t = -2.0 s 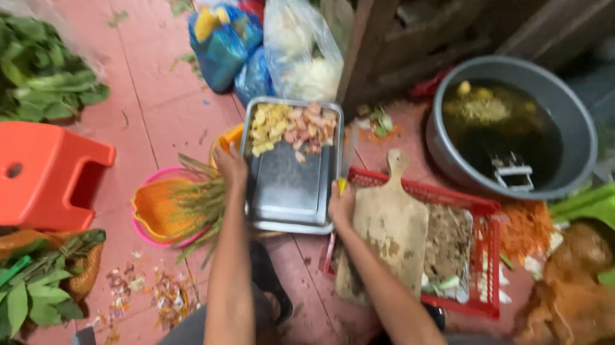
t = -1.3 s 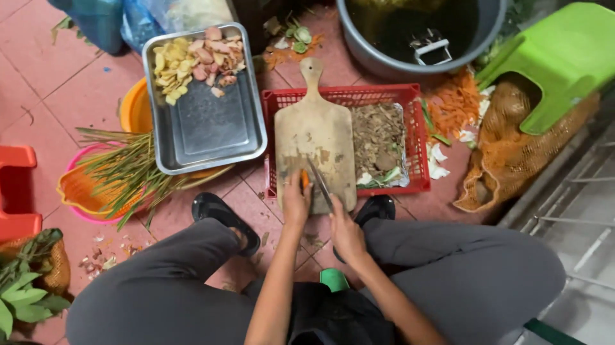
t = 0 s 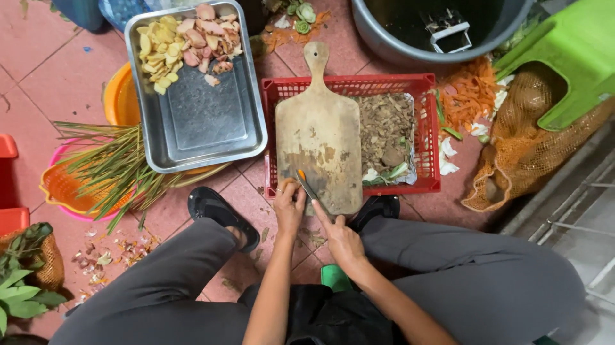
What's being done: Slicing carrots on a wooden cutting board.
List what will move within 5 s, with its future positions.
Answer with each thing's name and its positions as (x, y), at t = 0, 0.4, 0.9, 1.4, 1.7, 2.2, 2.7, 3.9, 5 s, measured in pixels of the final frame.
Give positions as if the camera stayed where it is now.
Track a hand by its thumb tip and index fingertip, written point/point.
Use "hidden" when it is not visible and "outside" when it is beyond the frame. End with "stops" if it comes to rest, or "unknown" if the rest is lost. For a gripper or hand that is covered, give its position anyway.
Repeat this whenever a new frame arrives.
knife with yellow handle: (315, 198) (308, 183) (327, 171) (335, 167) (335, 167) (335, 167) (334, 169) (324, 203) (317, 195)
small carrot end slice: hidden (385, 105) (385, 105) (385, 105) (393, 97) (323, 137) (297, 161) stops
right hand: (337, 229)/(318, 202) (332, 216)/(316, 189) (339, 202)/(341, 172) (399, 110)/(399, 107) (394, 112)/(399, 105) (332, 142)/(333, 134) (345, 198)/(351, 182) (338, 221)/(346, 221) (327, 211)/(334, 213)

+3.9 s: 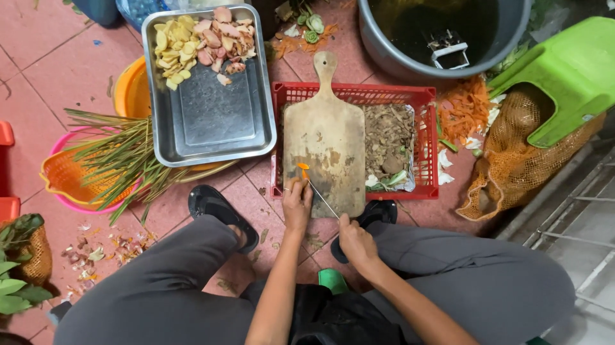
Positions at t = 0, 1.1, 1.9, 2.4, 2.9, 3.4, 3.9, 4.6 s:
knife with yellow handle: (328, 204) (321, 196) (323, 199) (325, 202) (319, 193) (339, 193) (331, 197) (319, 191)
right hand: (340, 223)/(348, 223) (329, 213)/(336, 215) (328, 210)/(334, 211) (336, 222)/(342, 223) (328, 212)/(334, 214) (342, 209)/(347, 210) (339, 213)/(345, 214) (333, 207)/(335, 206)

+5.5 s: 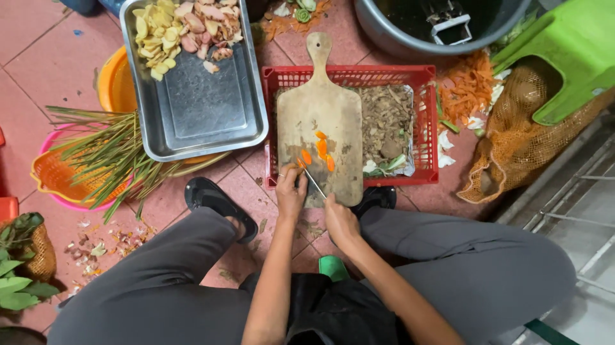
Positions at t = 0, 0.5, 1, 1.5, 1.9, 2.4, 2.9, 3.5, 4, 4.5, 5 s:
metal tray with sliced ginger and galangal: (194, 75) (194, 75) (194, 75) (194, 75) (194, 75) (194, 75) (191, 84) (199, 96) (325, 81) (460, 96) (436, 119)
knife with yellow handle: (317, 186) (325, 187) (317, 183) (328, 189) (318, 188) (316, 183) (323, 181) (311, 182) (341, 176) stops
left hand: (302, 173)/(300, 169) (302, 176)/(301, 170) (301, 174)/(301, 169) (301, 174)/(300, 170) (300, 172)/(299, 168) (300, 175)/(299, 170) (214, 156)/(207, 157) (205, 154)/(205, 150) (307, 163)/(307, 163) (436, 163)/(435, 160) (425, 182)/(431, 184)
right hand: (324, 202)/(331, 201) (336, 214)/(342, 215) (326, 200)/(332, 200) (337, 215)/(343, 217) (332, 211)/(339, 213) (325, 201)/(331, 203) (332, 199)/(338, 202) (318, 197)/(325, 173) (406, 95)/(399, 95) (505, 88)/(507, 94) (474, 105)/(478, 108)

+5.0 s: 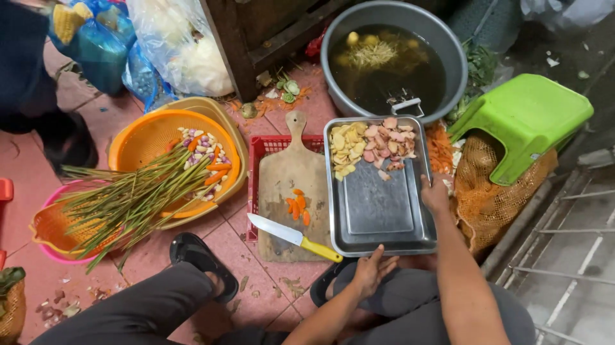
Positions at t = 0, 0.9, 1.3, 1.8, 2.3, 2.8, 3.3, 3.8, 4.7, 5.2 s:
metal tray with sliced ginger and galangal: (381, 186) (363, 183) stops
knife with yellow handle: (295, 238) (298, 234) (310, 238) (299, 233) (318, 228) (284, 233) (285, 232) (278, 233) (279, 234) (275, 231)
long orange carrot piece: (215, 177) (215, 177) (222, 170) (206, 162) (230, 199) (262, 221) (261, 226) (261, 215) stops
left hand: (380, 245)/(388, 246) (199, 190)/(200, 189) (222, 177)/(222, 177) (214, 172)/(215, 166) (230, 203)/(234, 186) (266, 215)/(258, 201) (271, 227)/(263, 215) (267, 223)/(264, 214) stops
right hand: (422, 174)/(427, 177) (317, 253)/(319, 237) (323, 258)/(325, 250) (314, 251)/(316, 241) (326, 254)/(332, 239) (292, 268)/(302, 243) (296, 263)/(292, 232) (299, 271)/(287, 241) (300, 268)/(289, 238) (301, 265)/(283, 236)

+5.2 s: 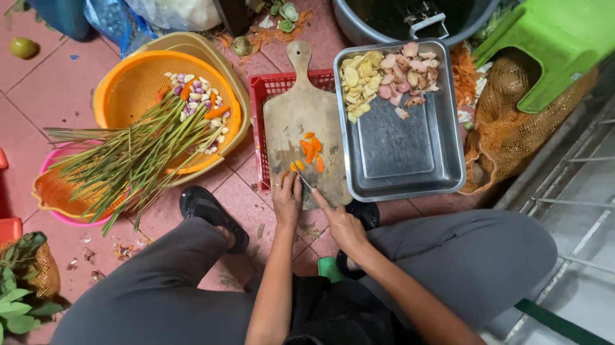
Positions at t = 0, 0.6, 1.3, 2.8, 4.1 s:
knife with yellow handle: (307, 185) (311, 186) (312, 186) (307, 184) (298, 170)
right hand: (336, 216)/(317, 189) (337, 218)/(319, 190) (333, 215)/(320, 189) (335, 215)/(314, 188) (323, 202)/(305, 176)

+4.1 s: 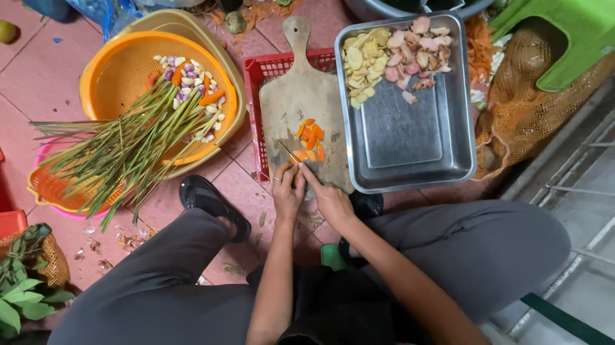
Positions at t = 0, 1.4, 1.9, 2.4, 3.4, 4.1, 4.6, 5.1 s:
knife with yellow handle: (297, 160) (317, 162) (318, 170) (320, 180) (320, 186) (317, 175) (320, 186) (321, 183)
left hand: (300, 173)/(295, 167) (299, 174)/(292, 165) (298, 167)/(292, 157) stops
right hand: (323, 193)/(304, 167) (329, 186)/(326, 156) (332, 196)/(338, 187) (332, 198)/(344, 199) (336, 207)/(345, 208) (327, 191)/(337, 192) (334, 204)/(344, 206) (335, 202)/(344, 203)

